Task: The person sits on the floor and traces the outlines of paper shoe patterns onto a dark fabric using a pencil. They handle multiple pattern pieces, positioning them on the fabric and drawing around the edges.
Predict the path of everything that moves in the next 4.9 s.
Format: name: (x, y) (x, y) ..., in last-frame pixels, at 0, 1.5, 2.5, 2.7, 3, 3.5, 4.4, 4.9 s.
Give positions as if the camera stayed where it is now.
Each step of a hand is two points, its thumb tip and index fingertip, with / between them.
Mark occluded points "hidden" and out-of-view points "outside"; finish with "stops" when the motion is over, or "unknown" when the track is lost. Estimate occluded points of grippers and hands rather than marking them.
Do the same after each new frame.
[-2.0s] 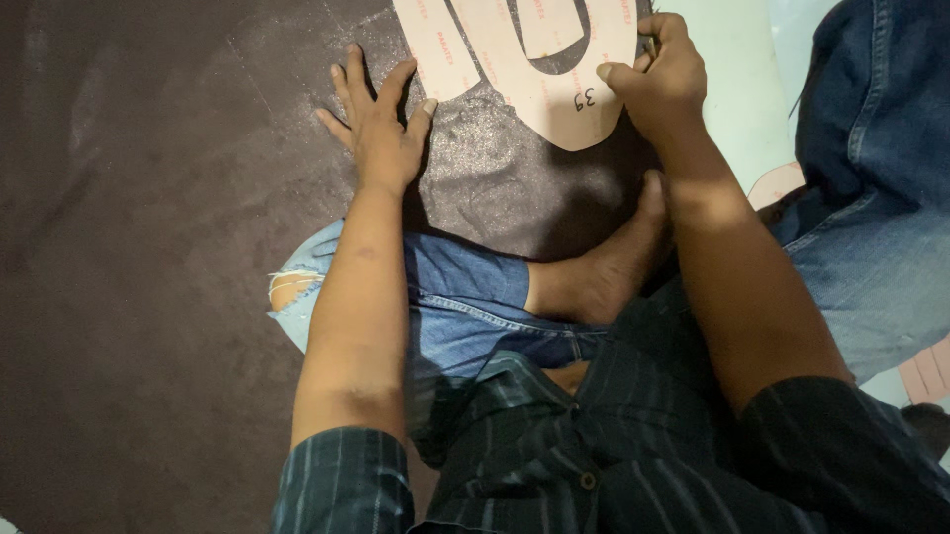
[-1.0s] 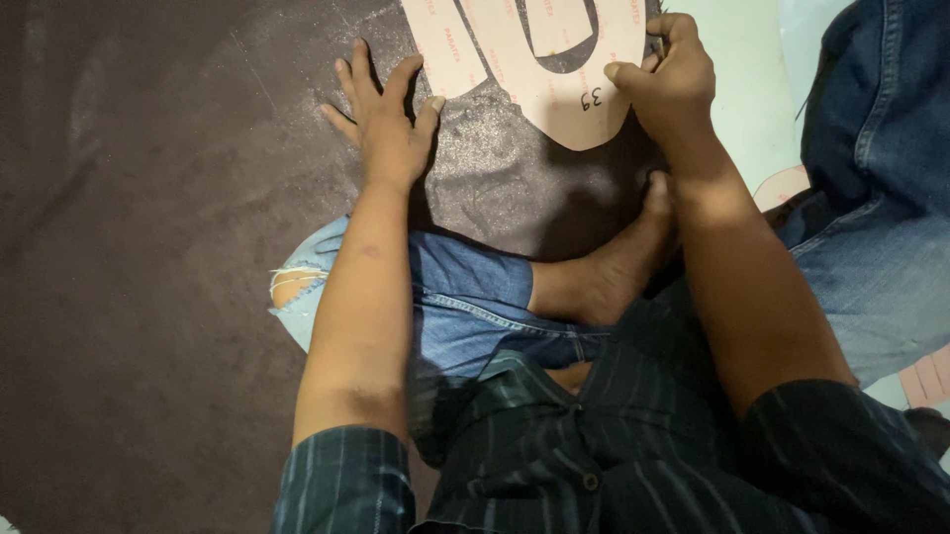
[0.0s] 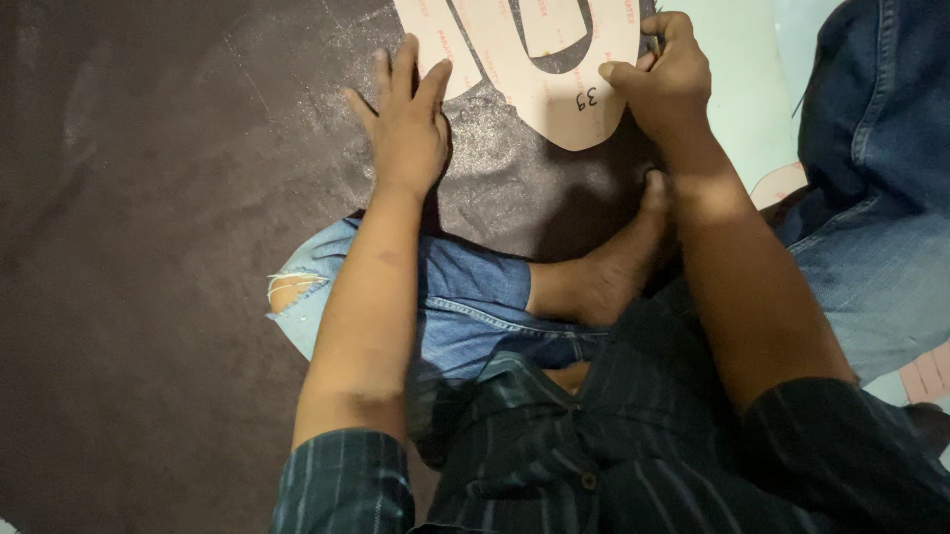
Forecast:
pencil: (655, 44) (603, 53) (603, 39) (604, 36) (605, 35) (606, 38) (596, 5) (599, 6)
left hand: (433, 110)/(448, 70) (441, 107)/(462, 67) (425, 97)/(415, 50) (427, 94)/(417, 47) (429, 91)/(420, 48) (414, 92)/(420, 53) (444, 96)/(423, 60) (445, 99)/(425, 62)
right hand: (610, 67)/(646, 32) (582, 58)/(594, 25) (581, 48)/(593, 19) (582, 44)/(593, 13) (584, 44)/(593, 14) (588, 47)/(596, 15) (562, 45)/outside (564, 48)/(581, 4)

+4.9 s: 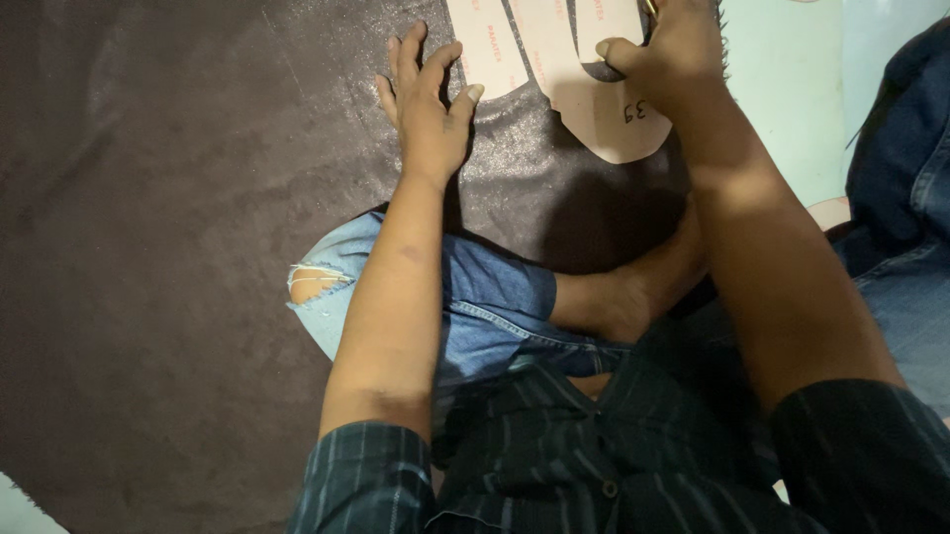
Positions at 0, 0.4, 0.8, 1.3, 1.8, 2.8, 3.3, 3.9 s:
U-shaped paper pattern with two long legs: (485, 40) (489, 41) (490, 43) (489, 44) (491, 42) (486, 19) stops
pencil: (652, 9) hidden hidden hidden (658, 15) (707, 87) (510, 54) (488, 83)
left hand: (479, 94)/(461, 53) (471, 81)/(461, 52) (470, 82)/(465, 59) (488, 99)/(459, 46) (493, 100)/(462, 39) (490, 96)/(498, 53) (578, 102)/(552, 48) (591, 93)/(547, 53)
right hand: (608, 50)/(632, 5) (603, 42)/(629, 4) (604, 43)/(627, 14) (608, 46)/(640, 6) (616, 60)/outside (672, 88)/(693, 76) (530, 47)/(532, 44) (494, 61)/(495, 62)

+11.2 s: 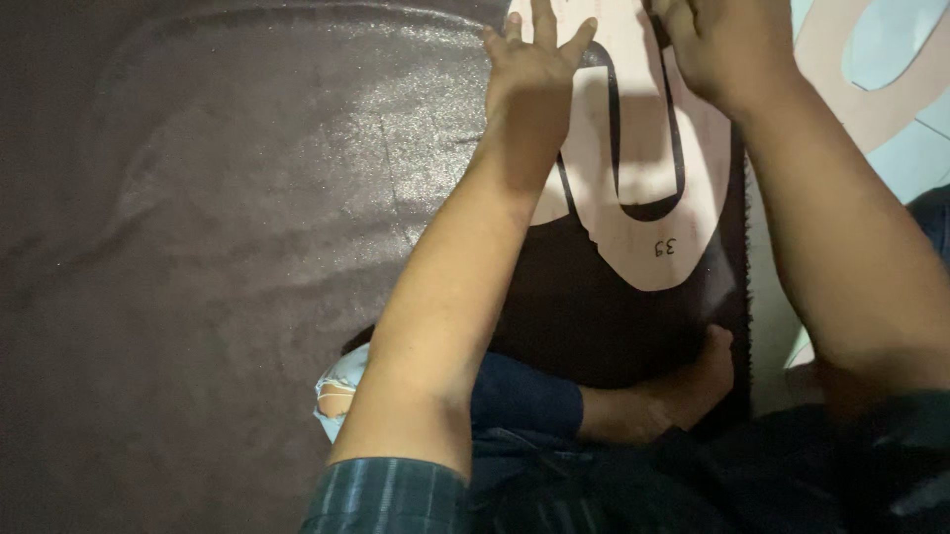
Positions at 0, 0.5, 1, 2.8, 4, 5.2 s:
pencil: hidden hidden hidden (678, 162) (649, 210) (625, 215)
left hand: (538, 95)/(585, 12) (523, 100)/(584, 13) (510, 110)/(578, 17) (519, 122)/(539, 66) (502, 155)/(587, 70) (514, 167)/(521, 74)

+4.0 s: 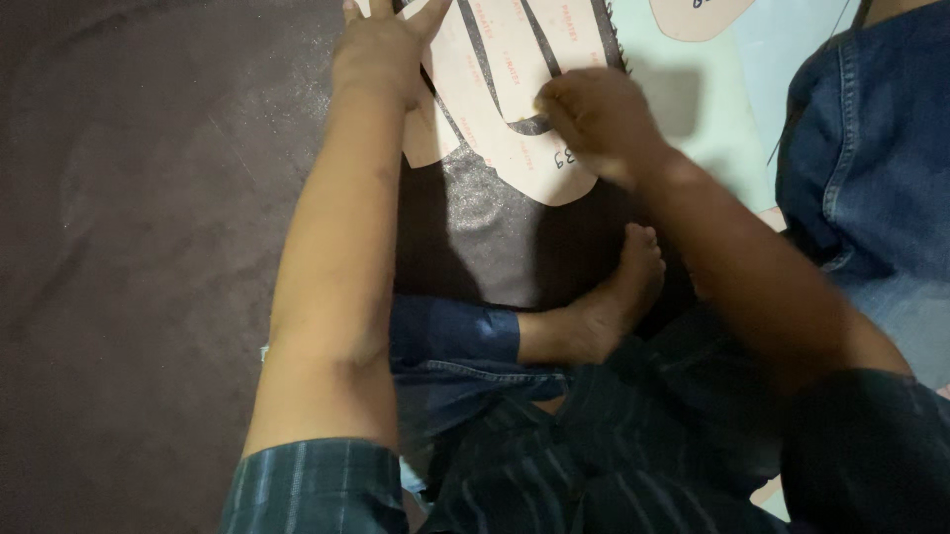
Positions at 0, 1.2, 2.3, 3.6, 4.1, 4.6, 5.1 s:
U-shaped paper pattern marked 39: (539, 156) (539, 156) (539, 156) (699, 16) (687, 12) stops
pencil: (539, 114) (518, 126) (558, 72) (577, 55) (500, 68) (506, 99) (506, 97)
left hand: (390, 97)/outside (413, 108)/(391, 10) (407, 109)/(390, 19) (428, 140)/(395, 89) (431, 143)/(418, 104) (431, 145)/(415, 97) (431, 146)/(415, 92)
right hand: (538, 106)/(543, 108) (525, 126)/(531, 122) (569, 74)/(574, 85) (601, 44)/(598, 48) (504, 67)/(510, 67) (509, 86)/(513, 86) (510, 97)/(517, 96)

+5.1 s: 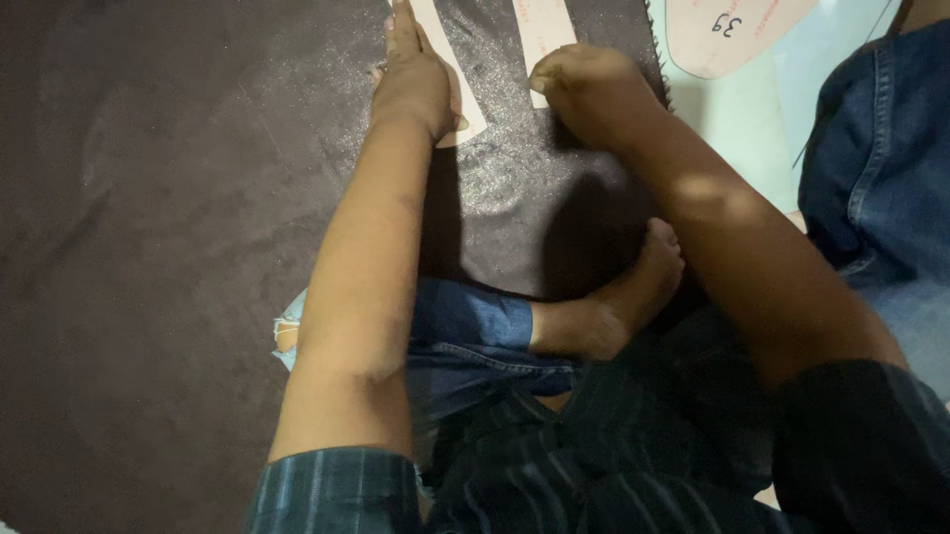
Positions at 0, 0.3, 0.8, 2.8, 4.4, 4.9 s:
pencil: (531, 86) (537, 102) (583, 83) hidden hidden hidden
left hand: (451, 132)/(439, 76) (449, 129)/(433, 65) (454, 131)/(426, 50) (451, 116)/(418, 28) (452, 120)/(423, 40) (457, 123)/(424, 26)
right hand: (536, 86)/(542, 86) (545, 100)/(549, 99) (577, 82)/(582, 85) unknown

